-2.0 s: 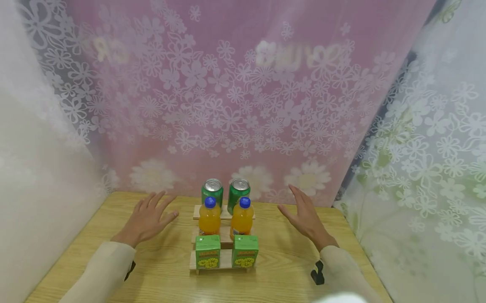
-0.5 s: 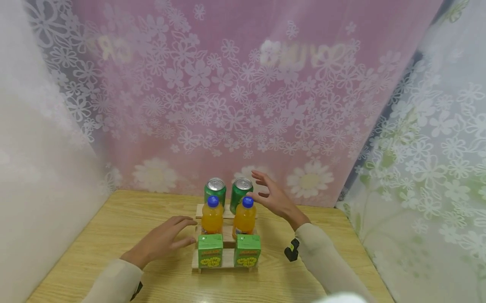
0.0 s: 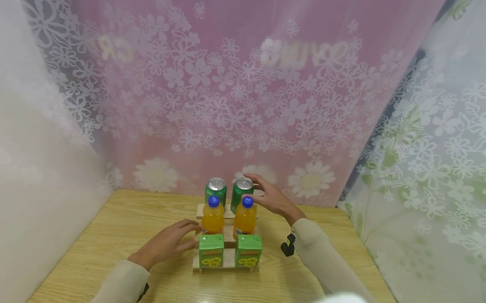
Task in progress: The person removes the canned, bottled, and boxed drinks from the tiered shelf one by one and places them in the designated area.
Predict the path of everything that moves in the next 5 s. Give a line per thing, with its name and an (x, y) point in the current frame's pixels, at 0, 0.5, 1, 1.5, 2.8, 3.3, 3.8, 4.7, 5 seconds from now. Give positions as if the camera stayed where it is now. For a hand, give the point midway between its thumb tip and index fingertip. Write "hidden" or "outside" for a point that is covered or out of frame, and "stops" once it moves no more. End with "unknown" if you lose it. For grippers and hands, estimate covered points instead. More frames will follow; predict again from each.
green soda can: (241, 194) (242, 194) (253, 188) (277, 195) (308, 227) stops
right hand: (248, 185) (245, 186) (257, 182) (282, 187) (313, 219) (314, 221) (311, 209) (271, 181) (259, 175)

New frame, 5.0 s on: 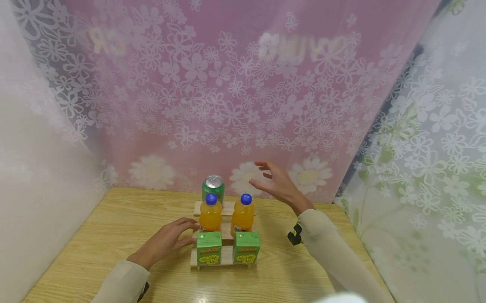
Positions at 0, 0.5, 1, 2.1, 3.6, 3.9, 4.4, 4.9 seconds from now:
green soda can: (213, 189) (213, 189) (213, 189) (215, 188) (279, 202) (283, 210) (280, 221) (279, 222)
right hand: (257, 172) (234, 171) (222, 179) (218, 185) (283, 194) (286, 204) (284, 214) (280, 208)

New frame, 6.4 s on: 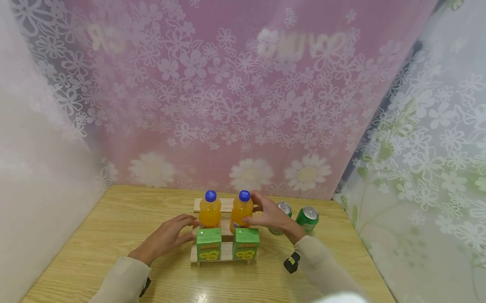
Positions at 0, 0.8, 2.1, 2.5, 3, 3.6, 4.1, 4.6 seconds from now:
orange soda bottle with blue cap: (241, 212) (266, 209) (312, 242) (312, 243) (311, 249) stops
right hand: (247, 209) (270, 202) (319, 233) (319, 234) (320, 217) (265, 191) (217, 201) (220, 204)

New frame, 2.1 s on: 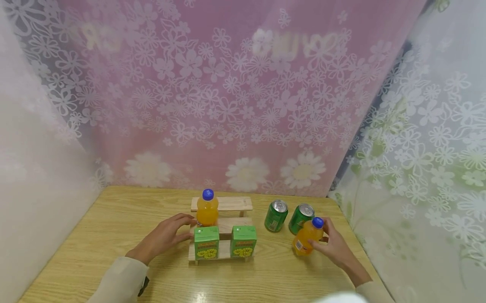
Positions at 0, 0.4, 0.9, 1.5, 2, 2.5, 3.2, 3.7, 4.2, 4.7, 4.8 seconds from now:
orange soda bottle with blue cap: (207, 210) (207, 210) (207, 210) (207, 210) (207, 210) (213, 208) (260, 200) (276, 220) (276, 235) (273, 237) (273, 239)
right hand: (314, 229) (315, 230) (315, 214) (262, 189) (214, 199) (217, 202) (266, 190) (281, 210) (283, 224) (281, 227) (277, 225)

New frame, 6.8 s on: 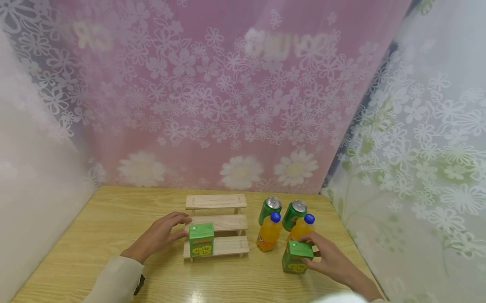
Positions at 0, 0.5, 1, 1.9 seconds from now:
right hand: (303, 250) (303, 249) (269, 228) (210, 232)

